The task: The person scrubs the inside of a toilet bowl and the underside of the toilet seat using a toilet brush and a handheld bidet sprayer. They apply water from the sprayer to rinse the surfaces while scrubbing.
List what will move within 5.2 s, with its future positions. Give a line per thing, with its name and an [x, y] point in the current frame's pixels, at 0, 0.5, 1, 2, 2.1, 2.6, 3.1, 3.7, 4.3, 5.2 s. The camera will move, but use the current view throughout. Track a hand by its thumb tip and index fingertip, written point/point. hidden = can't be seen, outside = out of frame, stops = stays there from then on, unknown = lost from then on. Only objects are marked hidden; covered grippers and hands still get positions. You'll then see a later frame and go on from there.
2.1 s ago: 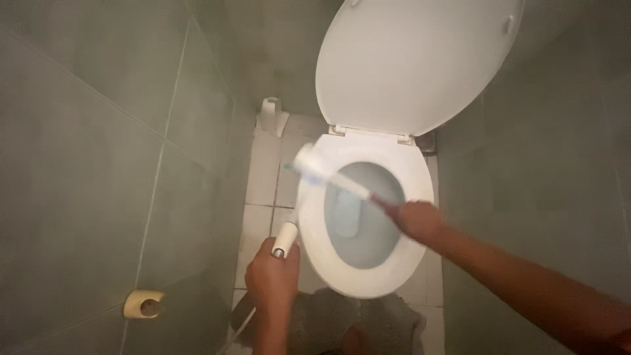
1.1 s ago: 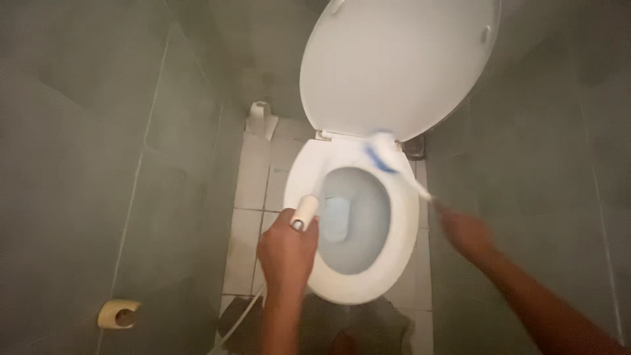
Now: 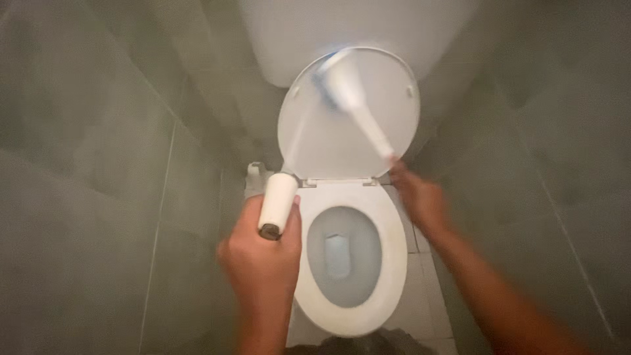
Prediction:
white toilet brush with blue bristles: [363, 118] [392, 142] [406, 179] [414, 248] [419, 264] [424, 311] [349, 346] [316, 277] [453, 301] [438, 272]
cream handheld bidet sprayer: [278, 205] [340, 216] [333, 231] [365, 297] [369, 306] outside [292, 352] [283, 354] outside [297, 304]
left hand: [294, 203]/[278, 206] [350, 220]/[333, 217] [347, 239]/[328, 241] [368, 311]/[356, 304] [372, 316]/[361, 310] outside outside/[286, 352] outside outside/[297, 347] [315, 309]/[304, 300]
right hand: [398, 183]/[394, 168] [437, 201]/[429, 181] [445, 227]/[442, 206] [454, 298]/[447, 277] [464, 312]/[456, 290] outside outside [352, 337]/[349, 311] outside/[439, 354] [411, 311]/[415, 309]

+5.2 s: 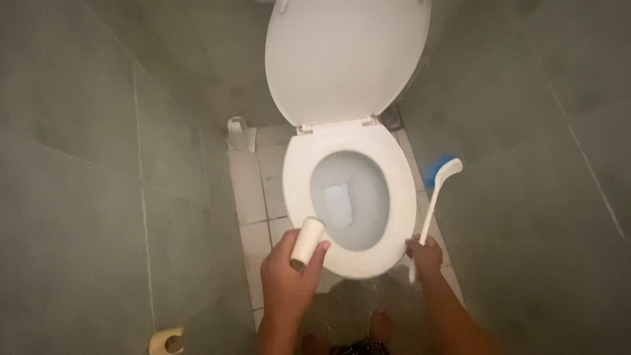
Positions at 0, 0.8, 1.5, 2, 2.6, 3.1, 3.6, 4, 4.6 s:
white toilet brush with blue bristles: [433, 202] [510, 12] outside [420, 73] [335, 53] [364, 53] [391, 25] [386, 43] [331, 52]
cream handheld bidet sprayer: [307, 243] [294, 168] [285, 139] [242, 56] outside outside outside outside outside
white toilet seat: [349, 200] [363, 83] [358, 2] stops
left hand: [327, 244]/[313, 239] [323, 171]/[304, 169] [314, 143]/[292, 147] [292, 78]/[251, 82] outside outside outside outside outside
right hand: [409, 241]/[413, 239] [463, 62]/[460, 78] [480, 6]/[467, 14] [458, 158]/[447, 142] [404, 108]/[396, 87] [401, 111]/[393, 105] [399, 109]/[389, 121] [388, 120]/[376, 132] [378, 117]/[377, 135]

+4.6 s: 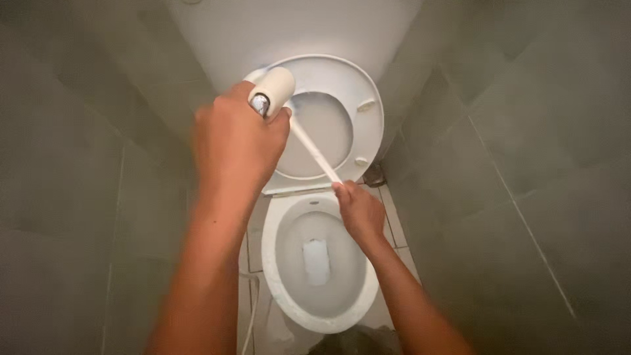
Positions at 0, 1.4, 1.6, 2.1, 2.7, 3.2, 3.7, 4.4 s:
white toilet brush with blue bristles: [305, 139] [376, 154] [375, 196] [383, 209] [350, 207] [333, 204] [318, 207] [305, 196]
cream handheld bidet sprayer: [271, 92] [330, 134] [337, 143] [338, 172] [328, 189] [270, 224] [257, 236] [250, 242]
left hand: [285, 113]/[263, 107] [340, 150]/[320, 152] [343, 158]/[324, 160] [340, 189]/[328, 185] [327, 200]/[313, 198] [281, 235]/[264, 235] [268, 248]/[253, 246] [264, 254]/[248, 254]
right hand: [346, 193]/[348, 207] [406, 220]/[406, 241] [404, 238]/[405, 255] [420, 244]/[429, 255] [386, 220]/[399, 229] [373, 222]/[384, 237] [358, 232]/[374, 247] [343, 220]/[365, 236]

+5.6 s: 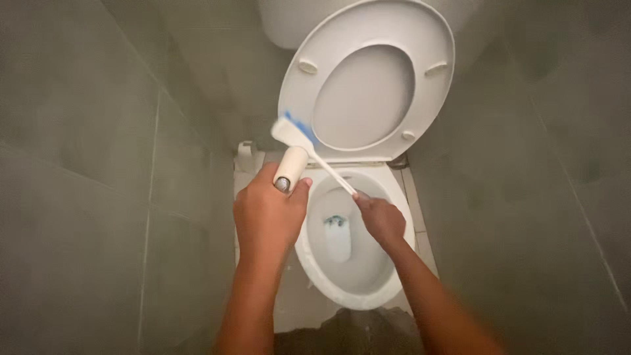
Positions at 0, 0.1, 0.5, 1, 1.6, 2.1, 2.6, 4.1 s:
white toilet brush with blue bristles: [320, 162] [321, 155] [335, 124] [338, 111] [415, 84] [419, 83] [409, 88] [416, 192]
cream handheld bidet sprayer: [290, 169] [286, 164] [283, 152] [303, 75] [321, 58] [316, 58] [331, 63] [393, 149]
left hand: [308, 179]/[289, 178] [305, 175]/[287, 174] [299, 164]/[282, 161] [316, 101]/[293, 98] [334, 79]/[312, 77] [337, 79]/[315, 76] [346, 81]/[325, 75] [394, 160]/[378, 160]
right hand: [356, 190]/[361, 204] [359, 189]/[367, 214] [365, 183]/[372, 208] [366, 194]/[355, 202] [418, 165]/[408, 181] [427, 154]/[416, 175] [414, 153]/[406, 172] [455, 229]/[460, 238]

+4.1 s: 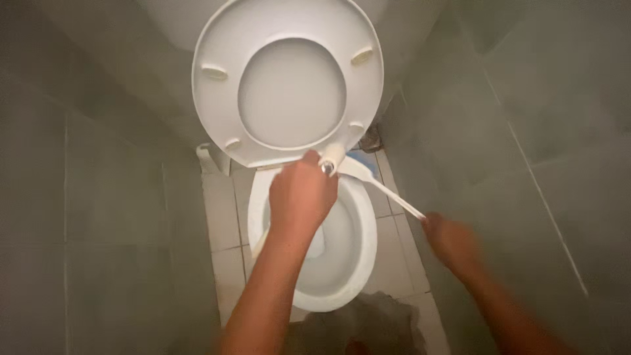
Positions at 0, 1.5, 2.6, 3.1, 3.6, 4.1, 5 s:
white toilet brush with blue bristles: [383, 187] [288, 182] [276, 136] [364, 84] [295, 97] [371, 107] [369, 182]
cream handheld bidet sprayer: [331, 159] [219, 203] [171, 144] [210, 118] [239, 127] [296, 152] [269, 221]
left hand: [333, 171]/[317, 172] [232, 209]/[220, 218] [191, 153]/[174, 168] [231, 132]/[209, 142] [259, 137]/[241, 148] [307, 165]/[287, 171] [273, 233]/[262, 238]
right hand: [423, 222]/[430, 230] [332, 211]/[341, 229] [328, 169]/[339, 181] [389, 155]/[387, 180] [350, 155]/[353, 174] [392, 177]/[390, 200] [405, 210]/[419, 228]

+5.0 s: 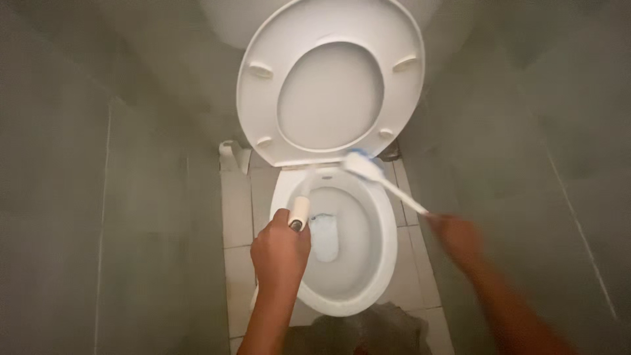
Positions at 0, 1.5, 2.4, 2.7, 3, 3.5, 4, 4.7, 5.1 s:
white toilet brush with blue bristles: [389, 186] [391, 195] [409, 287] [403, 262] [408, 263] [387, 307] [425, 296] [413, 231] [416, 286]
cream handheld bidet sprayer: [299, 213] [295, 268] [345, 317] [356, 330] [361, 336] [362, 341] [376, 336] [372, 325] [347, 346]
left hand: [302, 225]/[291, 229] [310, 272]/[295, 272] [353, 325]/[339, 320] [360, 341]/[349, 331] outside/[348, 340] outside/[349, 339] [376, 354]/[365, 333] [371, 339]/[363, 327] outside/[337, 349]
right hand: [425, 217]/[437, 236] [421, 220]/[433, 236] [461, 317]/[466, 324] [448, 318]/[459, 330] [449, 328]/[457, 342] [437, 344]/outside [462, 337]/outside [455, 279]/[470, 291] outside

